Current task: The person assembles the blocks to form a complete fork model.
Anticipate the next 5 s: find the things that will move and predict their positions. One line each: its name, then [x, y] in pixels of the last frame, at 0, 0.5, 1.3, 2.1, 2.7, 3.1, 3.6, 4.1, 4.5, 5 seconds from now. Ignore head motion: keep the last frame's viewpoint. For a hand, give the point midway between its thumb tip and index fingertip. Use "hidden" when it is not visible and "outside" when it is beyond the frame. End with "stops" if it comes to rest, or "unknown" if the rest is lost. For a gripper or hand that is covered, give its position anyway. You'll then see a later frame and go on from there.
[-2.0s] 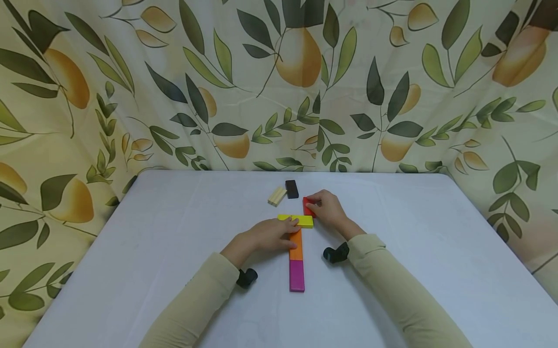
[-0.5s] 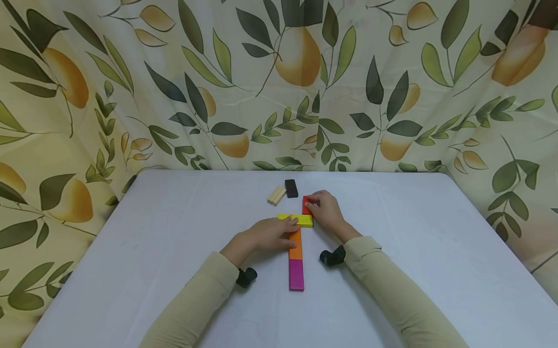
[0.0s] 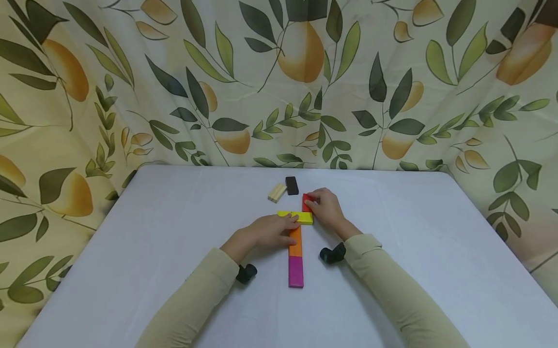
right hand: [316, 199] [316, 199] [318, 200] [317, 213] [312, 221] [306, 225] [305, 230] stops

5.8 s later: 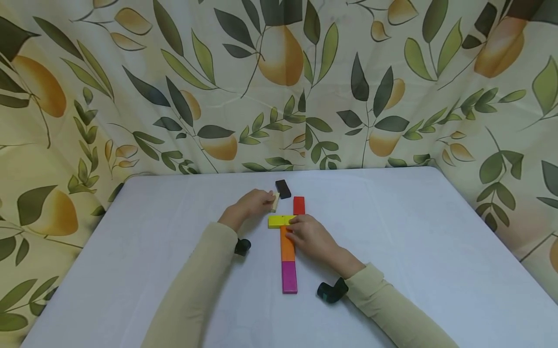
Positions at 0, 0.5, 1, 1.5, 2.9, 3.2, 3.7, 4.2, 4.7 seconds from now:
pale natural wood block: [276, 202] [279, 203] [281, 203] [284, 204] [287, 205] stops
left hand: [285, 202] [288, 203] [291, 204] [294, 207] [295, 213] stops

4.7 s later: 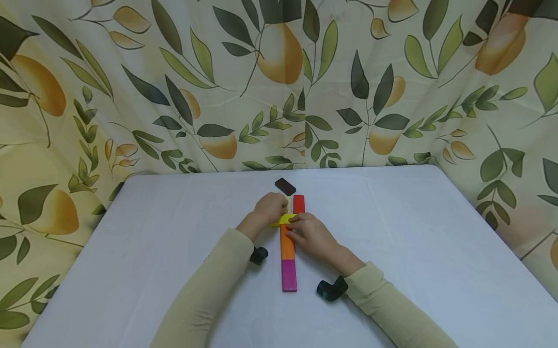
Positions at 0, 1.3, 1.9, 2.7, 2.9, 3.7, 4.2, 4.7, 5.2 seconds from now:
dark brown block: [286, 187] [287, 187] [285, 186] [277, 187] [273, 188] [270, 191] [270, 193] stops
left hand: [296, 210] [297, 189] [297, 188] [287, 187] [284, 188] [280, 192] [280, 195] [279, 198] [280, 200]

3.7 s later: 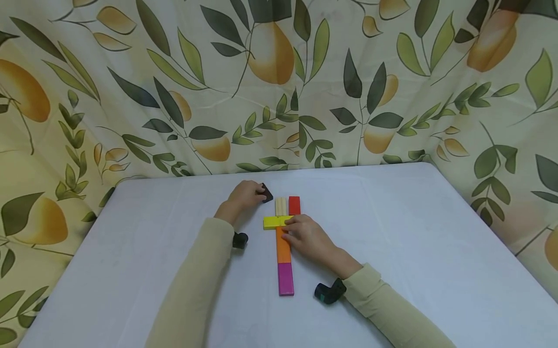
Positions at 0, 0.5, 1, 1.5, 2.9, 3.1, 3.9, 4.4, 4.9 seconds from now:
dark brown block: [265, 192] [265, 195] [265, 197] [265, 199] [266, 206] stops
left hand: [275, 194] [274, 197] [274, 199] [275, 201] [276, 208] stops

